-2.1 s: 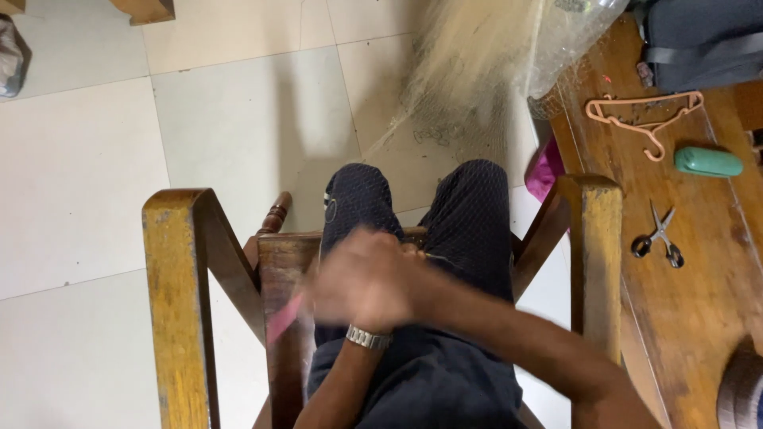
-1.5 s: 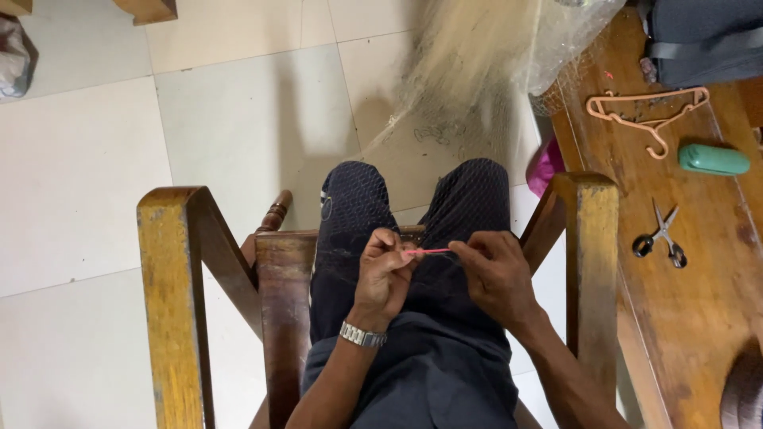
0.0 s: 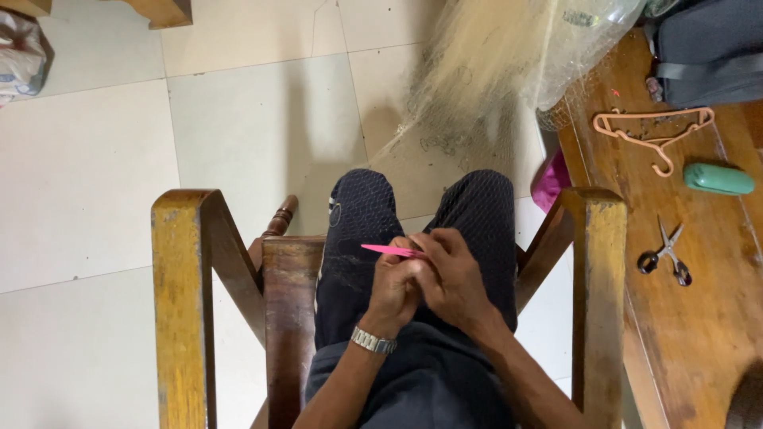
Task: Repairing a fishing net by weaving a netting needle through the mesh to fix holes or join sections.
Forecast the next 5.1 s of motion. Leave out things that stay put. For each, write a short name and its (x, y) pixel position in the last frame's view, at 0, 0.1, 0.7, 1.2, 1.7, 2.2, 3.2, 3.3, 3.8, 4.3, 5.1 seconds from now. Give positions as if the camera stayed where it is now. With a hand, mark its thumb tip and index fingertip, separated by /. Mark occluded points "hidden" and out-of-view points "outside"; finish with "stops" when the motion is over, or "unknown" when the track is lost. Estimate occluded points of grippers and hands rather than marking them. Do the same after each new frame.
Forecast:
pink netting needle: (405, 253) (403, 251) (344, 377) (322, 389) (300, 403) (276, 417) (445, 242) (443, 244) (403, 283) (416, 416) (386, 399)
translucent fishing net: (441, 155) (444, 155) (445, 153) (448, 159) (448, 159) (439, 161) (443, 164) (444, 164) (439, 165) (450, 167) (459, 169)
left hand: (428, 266)/(408, 257) (428, 267)/(412, 260) (424, 261)/(409, 252) (417, 283)/(400, 275) (405, 277)/(396, 273) (396, 271)/(401, 278) (397, 257)/(408, 265) (399, 257)/(409, 265) (406, 255)/(413, 261) (409, 259)/(412, 265) (435, 264)/(433, 261)
right hand: (412, 256)/(411, 236) (403, 259)/(398, 239) (372, 355)/(361, 358) outside (325, 425)/(345, 426) (286, 416)/(288, 394) (459, 232)/(451, 235) (453, 237)/(446, 239) (403, 270)/(404, 263) (415, 411)/(398, 424) (387, 375)/(372, 389)

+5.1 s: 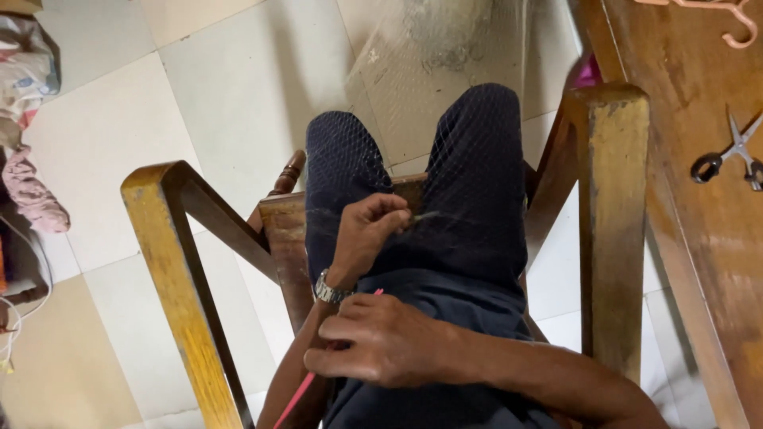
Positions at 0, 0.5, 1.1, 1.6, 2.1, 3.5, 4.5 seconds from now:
pink netting needle: (320, 367) (290, 373) (306, 320) (427, 212) (442, 212) (239, 336) (297, 206)
translucent fishing net: (422, 98) (413, 103) (392, 103) (394, 101) (401, 101) (403, 101) (418, 95)
left hand: (407, 213)/(407, 210) (389, 207)/(393, 211) (384, 216)/(391, 216) (386, 211)/(392, 208) (383, 211)/(389, 208) (373, 219)/(378, 218) (402, 228)/(404, 220)
right hand: (318, 344)/(308, 357) (304, 350)/(303, 355) (331, 309)/(318, 310) (441, 216)/(432, 210) (458, 213)/(450, 212) (257, 315)/(252, 318) (310, 197)/(291, 201)

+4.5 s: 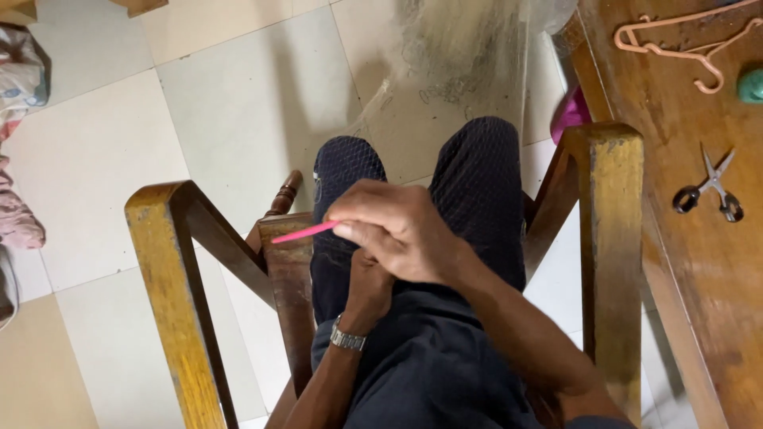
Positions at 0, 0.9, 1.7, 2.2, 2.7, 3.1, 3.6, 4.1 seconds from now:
pink netting needle: (324, 226) (221, 309) (419, 225) (427, 235) (382, 216) (384, 241) (455, 200) (417, 292)
translucent fishing net: (429, 122) (432, 120) (413, 116) (400, 120) (393, 124) (399, 129) (412, 120) (417, 117)
left hand: (410, 249)/(412, 240) (403, 245)/(397, 240) (395, 238)/(396, 237) (398, 237)/(398, 237) (404, 232)/(407, 238) (404, 235)/(401, 238) (409, 235)/(408, 237) (409, 233)/(408, 237)
right hand: (337, 218)/(318, 221) (264, 281)/(241, 294) (441, 225)/(423, 219) (449, 238)/(434, 231) (387, 221)/(390, 217) (406, 227)/(396, 229) (462, 203)/(443, 204) (421, 273)/(407, 272)

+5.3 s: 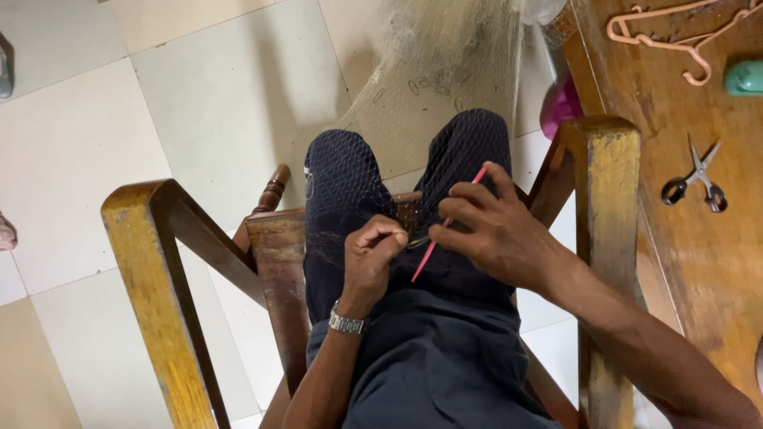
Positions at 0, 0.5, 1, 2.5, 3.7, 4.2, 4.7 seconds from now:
pink netting needle: (448, 223) (372, 341) (255, 409) (398, 244) (471, 74) (516, 98) (478, 78)
left hand: (407, 235)/(406, 239) (398, 242)/(398, 249) (376, 256)/(392, 255) (379, 236)/(382, 243) (382, 242)/(382, 239) (371, 206)/(383, 204) (400, 210)/(401, 219)
right hand: (443, 231)/(438, 232) (358, 343)/(359, 352) (271, 388)/(246, 389) (410, 244)/(405, 236) (470, 69)/(471, 68) (516, 86)/(511, 94) (474, 64)/(476, 71)

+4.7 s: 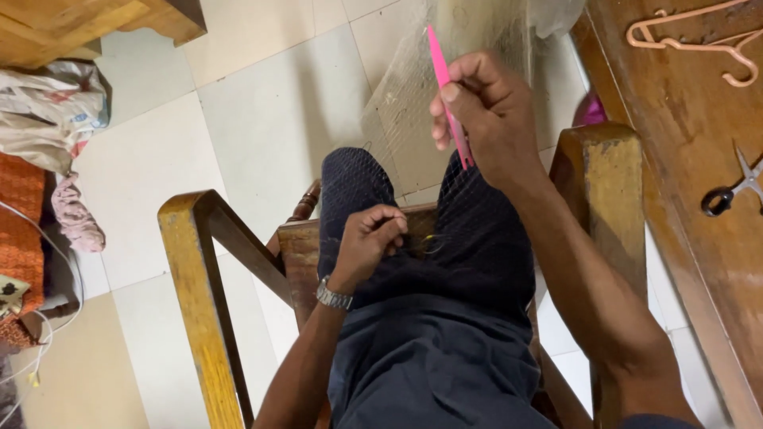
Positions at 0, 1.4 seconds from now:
pink netting needle: (448, 98) (436, 175)
translucent fishing net: (417, 131) (400, 138)
left hand: (402, 219)/(404, 228) (381, 217)/(383, 218)
right hand: (444, 85)/(446, 92) (444, 182)/(439, 174)

